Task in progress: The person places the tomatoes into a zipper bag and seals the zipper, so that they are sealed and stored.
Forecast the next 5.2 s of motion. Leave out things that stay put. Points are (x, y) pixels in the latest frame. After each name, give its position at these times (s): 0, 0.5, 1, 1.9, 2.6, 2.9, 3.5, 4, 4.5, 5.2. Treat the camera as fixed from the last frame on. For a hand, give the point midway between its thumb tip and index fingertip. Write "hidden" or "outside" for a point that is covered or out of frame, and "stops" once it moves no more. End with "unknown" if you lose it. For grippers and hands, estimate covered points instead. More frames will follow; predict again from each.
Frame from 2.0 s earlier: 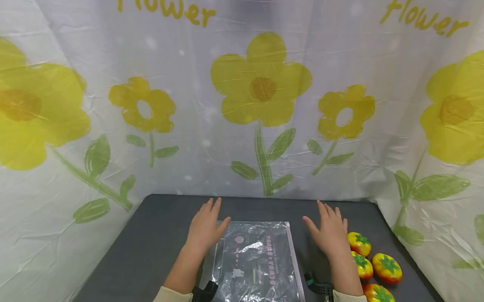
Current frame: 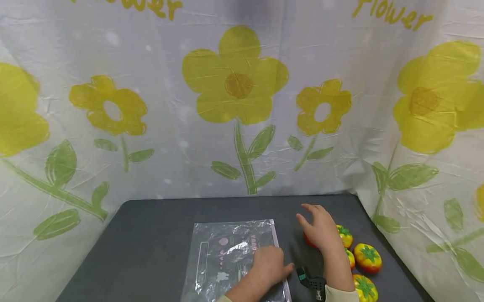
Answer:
clear zipper bag: (235, 263) (232, 263) (231, 263) (227, 257) (224, 254) (223, 255) (220, 254) (217, 245) (212, 247) (207, 247)
left hand: (280, 265) (276, 267) (275, 264) (259, 249) (250, 246) (251, 250) (242, 238) (224, 226) stops
right hand: (295, 211) (294, 212) (292, 214) (277, 238) (270, 239) (269, 239) (272, 246) (271, 245) (257, 237) (271, 237)

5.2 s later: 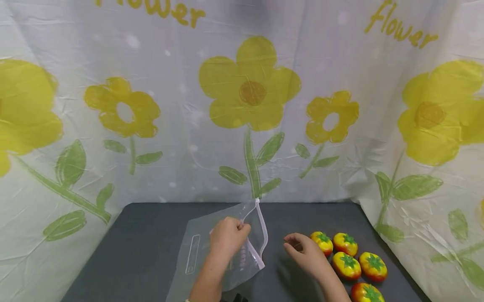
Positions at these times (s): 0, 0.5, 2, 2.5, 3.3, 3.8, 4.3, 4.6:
red and yellow tomato: (367, 294) (367, 294) (367, 294) (354, 283) (336, 265) (308, 249) (291, 246) (285, 240)
right hand: (279, 242) (300, 258) unknown

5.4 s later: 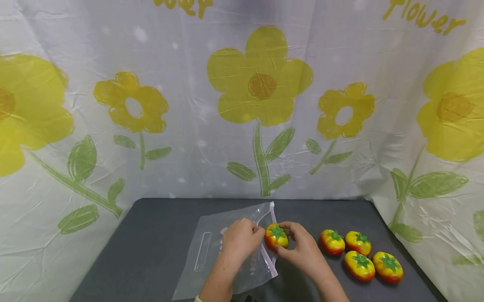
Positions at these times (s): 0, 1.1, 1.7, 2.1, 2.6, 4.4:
red and yellow tomato: (277, 237) (260, 245) stops
right hand: (272, 236) (275, 234) (290, 231) (304, 228) (328, 226) (386, 264)

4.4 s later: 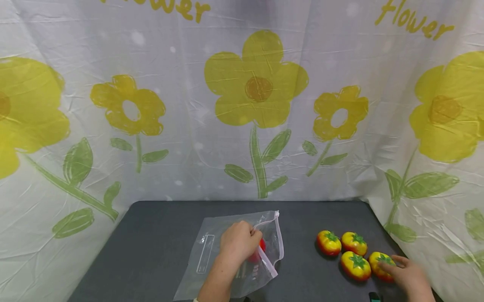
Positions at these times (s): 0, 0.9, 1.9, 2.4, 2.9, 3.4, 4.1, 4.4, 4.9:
red and yellow tomato: (257, 248) (257, 248) (257, 248) (257, 248) (257, 248) (258, 248) (255, 256) (253, 257) hidden
red and yellow tomato: (383, 266) (387, 257) (343, 232) (314, 235) (299, 239) (287, 242) (277, 246) (273, 247) (264, 253)
right hand: (382, 263) (384, 251) (338, 224) (308, 231) (294, 233) (282, 236) (274, 241) (277, 244) (270, 244)

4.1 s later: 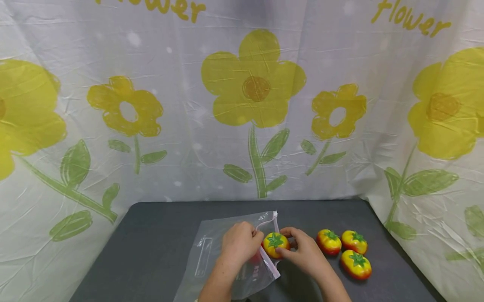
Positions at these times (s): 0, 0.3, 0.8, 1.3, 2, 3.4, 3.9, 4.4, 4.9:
red and yellow tomato: (276, 246) (273, 247) (263, 253) stops
red and yellow tomato: (355, 265) (355, 265) (355, 265) (355, 265) (355, 265) (355, 264) (355, 264) (354, 258) (330, 244)
right hand: (274, 241) (276, 244) (270, 244) (283, 235) (313, 229) (349, 259) (350, 262) (347, 255) (327, 241)

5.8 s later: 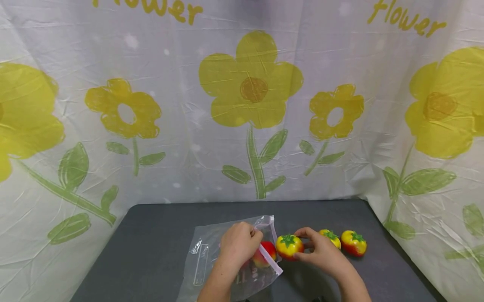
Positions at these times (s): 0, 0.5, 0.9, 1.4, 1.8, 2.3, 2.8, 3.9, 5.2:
clear zipper bag: (230, 259) (225, 259) (222, 260) (219, 260) stops
red and yellow tomato: hidden hidden (221, 254) (216, 255) (212, 259) (208, 261) stops
red and yellow tomato: (264, 254) (254, 259) (250, 263) (244, 267) (241, 269) stops
red and yellow tomato: (290, 247) (278, 250) (272, 251) (266, 251) (261, 250) (258, 251) (261, 259) stops
right hand: (289, 246) (278, 248) (270, 248) (267, 247) (267, 248) (266, 251) (281, 241) (336, 231) (350, 237)

